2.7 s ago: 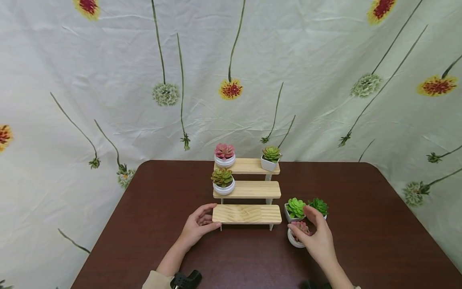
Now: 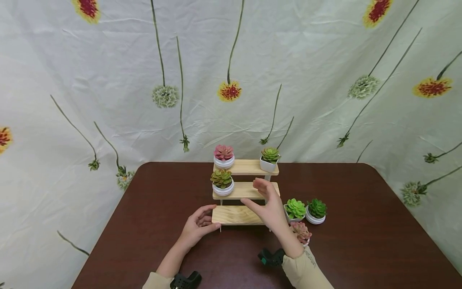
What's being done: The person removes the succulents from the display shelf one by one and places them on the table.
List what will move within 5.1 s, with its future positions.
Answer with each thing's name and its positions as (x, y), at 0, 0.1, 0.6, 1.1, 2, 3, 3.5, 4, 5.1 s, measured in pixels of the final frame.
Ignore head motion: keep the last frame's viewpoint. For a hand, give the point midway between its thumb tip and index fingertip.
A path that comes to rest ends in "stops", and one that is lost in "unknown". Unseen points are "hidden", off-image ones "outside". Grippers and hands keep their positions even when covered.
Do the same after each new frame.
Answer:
olive-green succulent in round white pot: (222, 183) (222, 183) (222, 183) (222, 183) (222, 182) (226, 184) (236, 187) (245, 189) (264, 191)
right hand: (240, 189) (238, 188) (229, 187) (222, 185) (216, 183) (219, 187) (229, 190) (239, 193) (257, 194)

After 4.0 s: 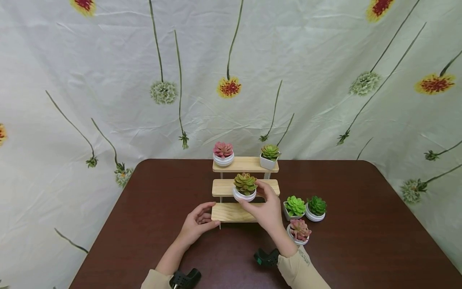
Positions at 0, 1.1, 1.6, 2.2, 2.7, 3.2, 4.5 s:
olive-green succulent in round white pot: (245, 187) (264, 189) (271, 187) (281, 185) (291, 183) (304, 183) (337, 188)
right hand: (239, 190) (257, 192) (264, 190) (273, 189) (283, 186) (296, 186) (328, 191)

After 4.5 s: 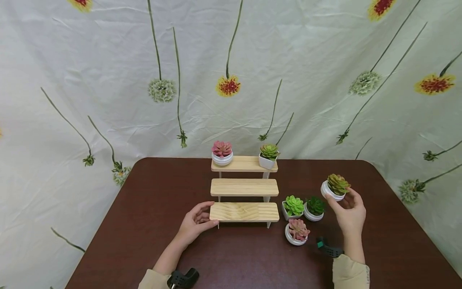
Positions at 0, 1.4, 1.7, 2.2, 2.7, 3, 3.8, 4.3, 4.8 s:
olive-green succulent in round white pot: (336, 188) (339, 201) (337, 204) stops
right hand: (327, 191) (330, 204) (329, 206) (328, 208) (328, 208) (328, 208) (330, 202) (330, 196) (326, 191)

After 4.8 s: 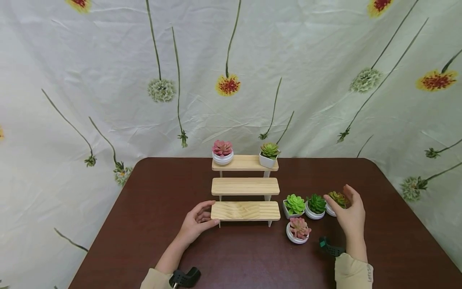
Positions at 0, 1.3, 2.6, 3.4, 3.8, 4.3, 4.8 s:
yellow-green succulent in square white pot: (269, 155) (269, 155) (269, 155) (269, 156) (270, 156) (278, 158) (285, 163)
right hand: (327, 189) (301, 165) (269, 156) (265, 154) (265, 154) (273, 157) (280, 162)

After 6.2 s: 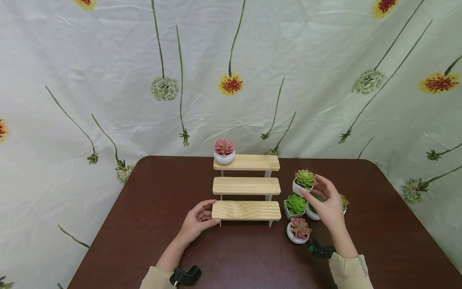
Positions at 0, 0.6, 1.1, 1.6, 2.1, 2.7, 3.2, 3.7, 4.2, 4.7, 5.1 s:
yellow-green succulent in square white pot: (304, 183) (311, 191) (317, 198) (323, 205) (326, 213) (326, 221) (325, 226) stops
right hand: (300, 182) (306, 191) (313, 199) (319, 206) (321, 213) (322, 221) (321, 226) (319, 229) (319, 230) (322, 229) (326, 225)

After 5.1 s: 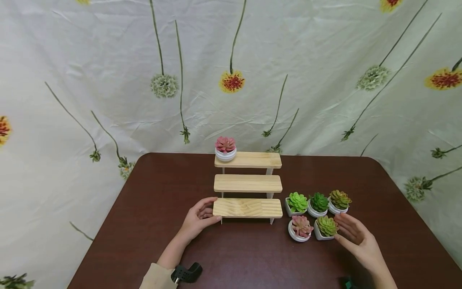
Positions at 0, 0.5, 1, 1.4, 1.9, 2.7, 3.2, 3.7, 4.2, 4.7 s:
right hand: (328, 224) (322, 210) (309, 194) (292, 184) (277, 172) (259, 158) (247, 155) (238, 154) (231, 153) (224, 151)

